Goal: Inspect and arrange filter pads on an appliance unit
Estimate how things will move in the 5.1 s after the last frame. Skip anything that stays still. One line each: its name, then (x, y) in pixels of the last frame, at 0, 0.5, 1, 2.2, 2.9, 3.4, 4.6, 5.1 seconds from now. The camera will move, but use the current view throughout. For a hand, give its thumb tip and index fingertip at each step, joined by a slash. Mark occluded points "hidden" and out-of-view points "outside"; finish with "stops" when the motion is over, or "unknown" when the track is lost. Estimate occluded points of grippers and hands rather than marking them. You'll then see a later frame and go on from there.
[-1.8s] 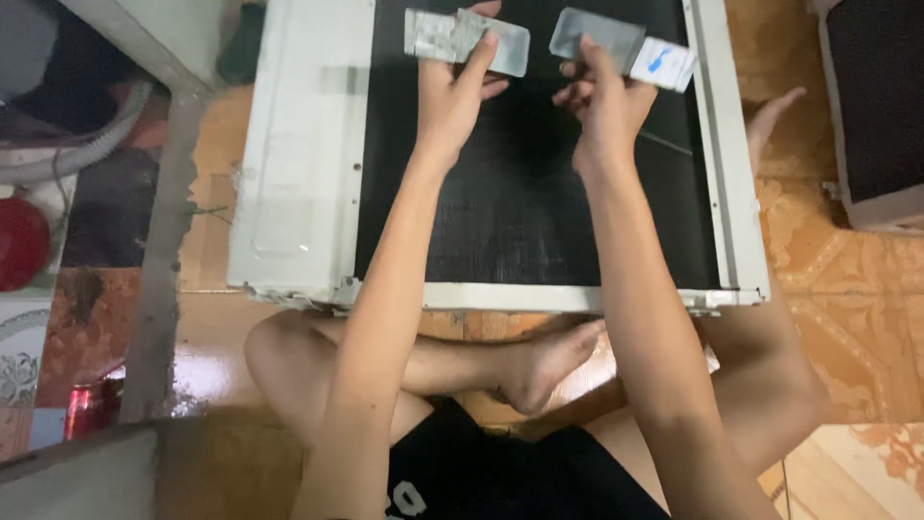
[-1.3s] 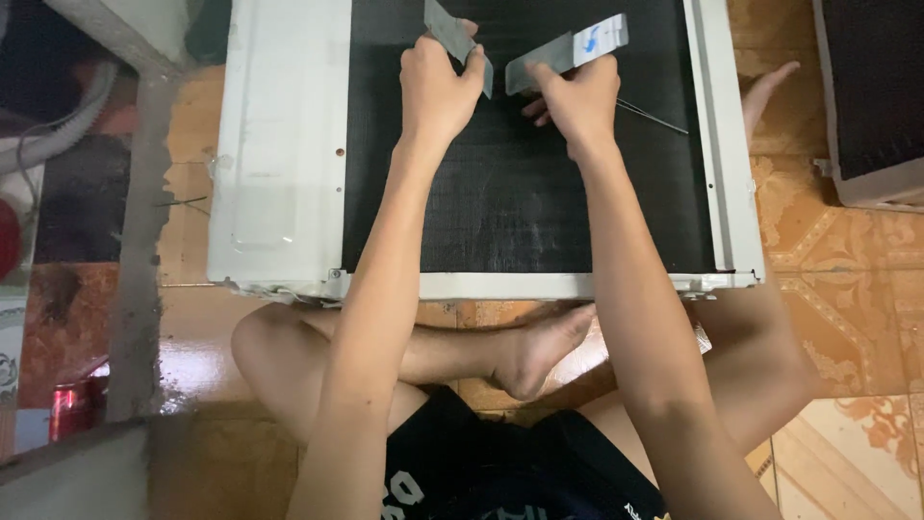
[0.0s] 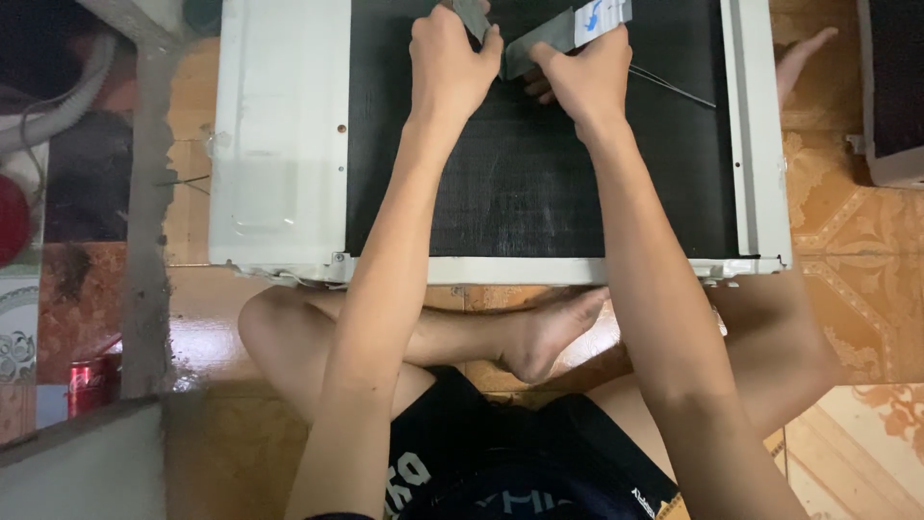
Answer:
worn silver metal plate with tape: (472, 17) (473, 21) (475, 20) (488, 16) (500, 16) (475, 19) outside outside
gray metal plate with white and blue label: (567, 32) (564, 34) (565, 33) (559, 23) (549, 20) (587, 13) outside (589, 0)
left hand: (493, 29)/(483, 6) (494, 28)/(484, 8) (496, 30)/(487, 8) (504, 33)/(498, 12) (506, 31)/(498, 26) outside/(459, 23) outside outside
right hand: (537, 47)/(554, 35) (538, 50)/(557, 30) (537, 44)/(552, 36) (537, 42)/(534, 54) (525, 41)/(530, 58) outside/(588, 5) outside outside

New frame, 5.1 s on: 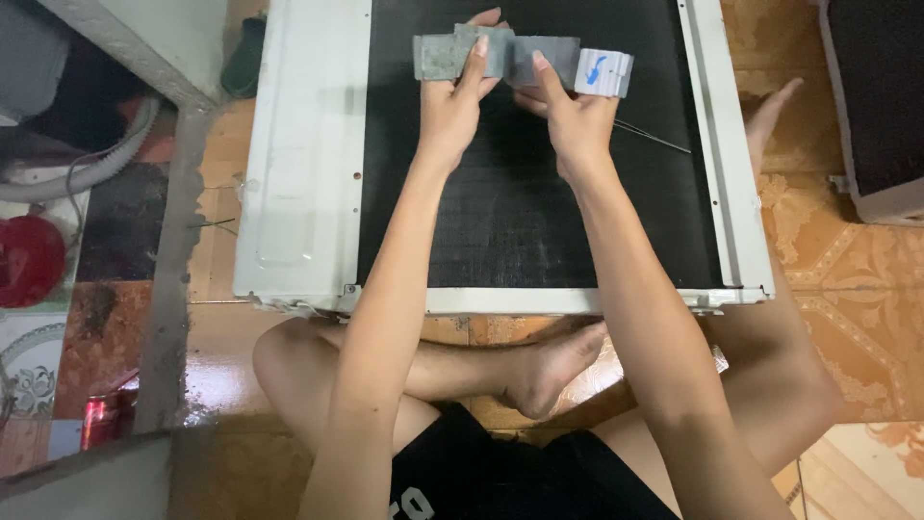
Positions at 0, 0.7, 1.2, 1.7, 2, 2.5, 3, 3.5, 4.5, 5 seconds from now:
worn silver metal plate with tape: (461, 55) (481, 67) (470, 65) (469, 62) (473, 64) (477, 59) (463, 34) (459, 40) (451, 44) (445, 49)
gray metal plate with white and blue label: (570, 66) (563, 73) (548, 66) (540, 74) (555, 67) (561, 65) (598, 57) (580, 62) (590, 62) (592, 64)
left hand: (482, 49)/(492, 17) (485, 54)/(502, 22) (480, 52)/(494, 22) (476, 46)/(497, 21) (483, 46)/(509, 25) (486, 43)/(515, 11) (440, 33)/outside (433, 36)/outside (482, 47)/(472, 1) (474, 40)/(471, 6)
right hand: (544, 64)/(556, 57) (531, 73)/(545, 63) (522, 66)/(534, 67) (516, 65)/(527, 68) (527, 60)/(540, 60) (526, 65)/(557, 46) (573, 52)/(575, 49) (553, 57)/(558, 64) (612, 39)/(565, 63) (608, 42)/(573, 69)

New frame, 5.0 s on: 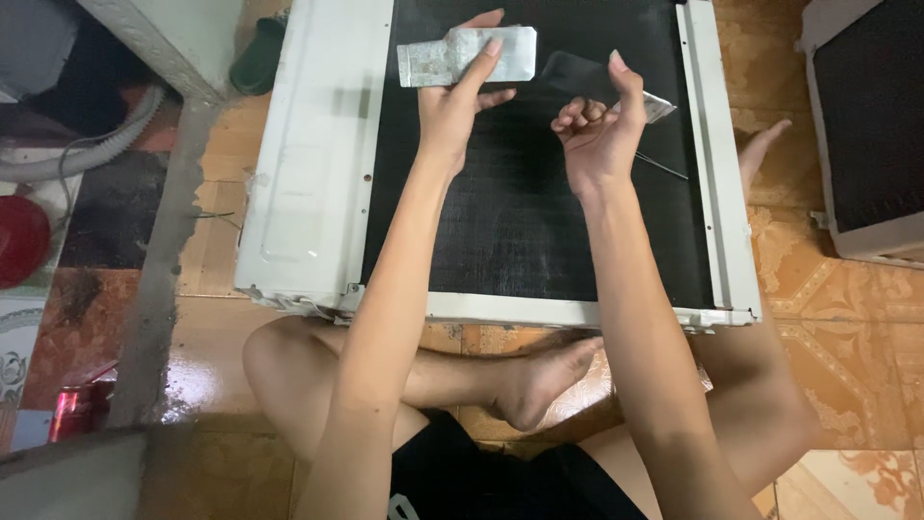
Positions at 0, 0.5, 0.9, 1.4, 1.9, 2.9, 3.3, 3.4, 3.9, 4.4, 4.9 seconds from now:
worn silver metal plate with tape: (466, 58) (467, 52) (461, 40) (464, 38) (477, 55) (508, 68) (506, 75) stops
gray metal plate with white and blue label: (606, 85) (605, 88) (631, 101) (590, 80) (580, 82) (577, 96) (584, 91) stops
left hand: (496, 52)/(495, 19) (499, 51)/(481, 72) (458, 43)/(456, 2) (476, 46)/(480, 44) (479, 46)/(498, 30) (454, 54)/(540, 35) (476, 54)/(555, 49) (474, 55)/(557, 50) (470, 55)/(555, 47) (478, 54)/(546, 36) (486, 56)/(557, 49)
right hand: (624, 66)/(587, 89) (626, 62)/(586, 86) (600, 72)/(582, 67) (571, 82)/(580, 48) (556, 85)/(585, 69) (534, 92)/(555, 83) (542, 88)/(564, 78) (541, 87)/(560, 78) (540, 90)/(559, 79) (547, 87)/(558, 83) (549, 86)/(558, 79)

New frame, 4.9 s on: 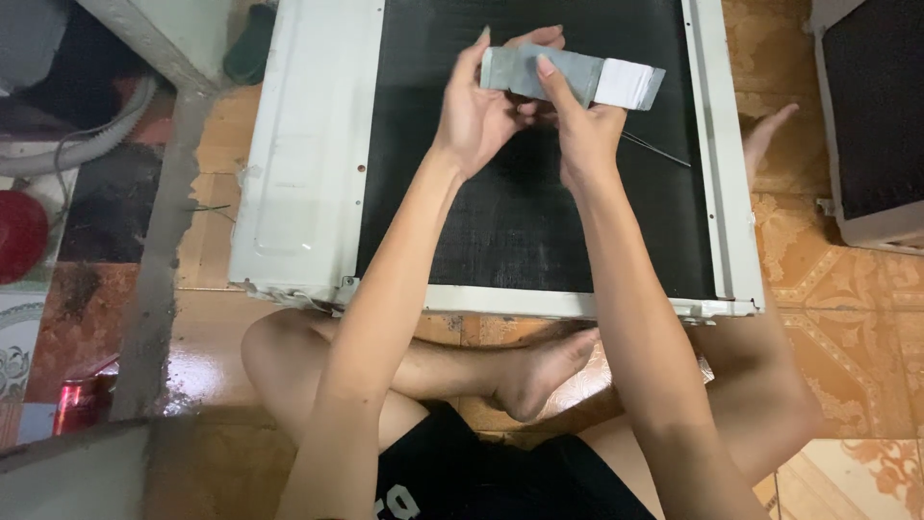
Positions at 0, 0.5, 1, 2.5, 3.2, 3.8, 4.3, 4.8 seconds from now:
worn silver metal plate with tape: (500, 68) (502, 86) (526, 78) (526, 70) (554, 55) (551, 60) (544, 54) (514, 54)
gray metal plate with white and blue label: (586, 78) (589, 78) (571, 90) (588, 89) (571, 96) (562, 96) (542, 110) (628, 77)
left hand: (480, 43)/(554, 33) (468, 34)/(550, 29) (479, 49)/(544, 37) (465, 47)/(536, 18) (472, 52)/(542, 32) (463, 54)/(534, 46) (462, 53)/(526, 39) (477, 42)/(500, 17)
right hand: (547, 72)/(556, 65) (545, 71)/(565, 63) (533, 80)/(539, 89) (547, 71)/(544, 78) (535, 74)/(541, 77) (524, 77)/(528, 84) (504, 92)/(508, 98) (590, 58)/(597, 57)

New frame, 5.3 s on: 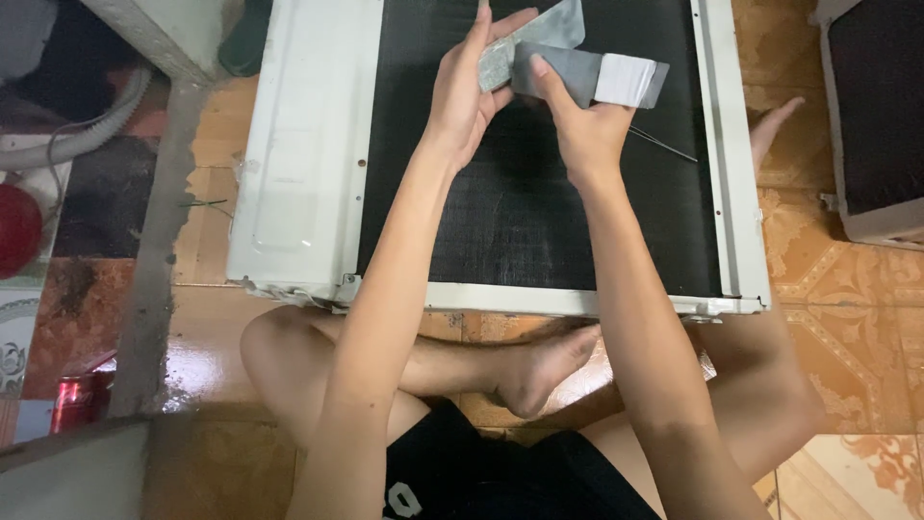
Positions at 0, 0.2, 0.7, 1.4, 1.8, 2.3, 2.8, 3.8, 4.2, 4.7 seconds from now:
worn silver metal plate with tape: (530, 43) (529, 44) (507, 66) (475, 37) (474, 61) (482, 66) (482, 67) (482, 68) stops
gray metal plate with white and blue label: (589, 77) (587, 75) (634, 68) (596, 68) (577, 87) (568, 86) (561, 89) stops
left hand: (478, 21)/(534, 15) (476, 22)/(537, 21) (509, 71)/(498, 38) (510, 47)/(502, 32) (494, 74)/(493, 62) (499, 85)/(498, 75) (499, 86)/(498, 77) (501, 82)/(499, 73) (502, 84)/(499, 75) (506, 84)/(498, 85)
right hand: (542, 72)/(569, 61) (538, 72)/(569, 61) (610, 53)/(618, 47) (565, 61)/(558, 56) (546, 99)/(559, 85) (539, 89)/(551, 92) (534, 94)/(550, 93) (532, 100)/(555, 93) stops

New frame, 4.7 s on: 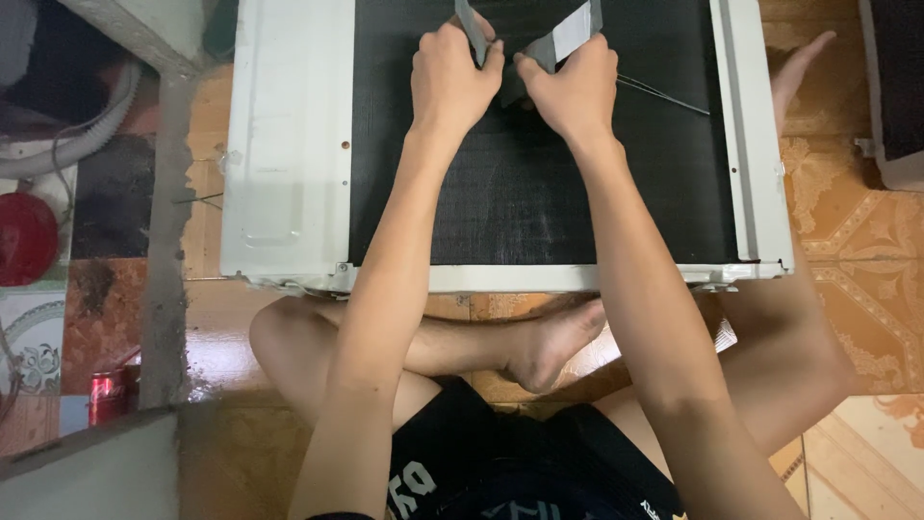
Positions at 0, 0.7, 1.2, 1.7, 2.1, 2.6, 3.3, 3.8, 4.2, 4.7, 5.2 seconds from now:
gray metal plate with white and blue label: (552, 46) (550, 37) (553, 39) (568, 33) (565, 36) (560, 40) (554, 43) (555, 50) (595, 33) (605, 19) (594, 11)
left hand: (495, 42)/(486, 44) (488, 34)/(484, 48) (488, 34)/(482, 46) (485, 36)/(481, 41) (484, 37)/(478, 43) (485, 38)/(481, 44) (487, 37)/(483, 43) (486, 37)/(483, 40) (483, 36)/(478, 65) (485, 23)/(473, 54) (468, 10)/outside
right hand: (525, 56)/(549, 55) (524, 43)/(538, 60) (525, 44)/(538, 59) (538, 31)/(547, 32) (536, 34)/(547, 40) (531, 38)/(547, 38) (527, 44)/(543, 52) (524, 50)/(543, 44) (560, 25)/(572, 21) (595, 5)/(586, 8) (614, 0)/(593, 5)

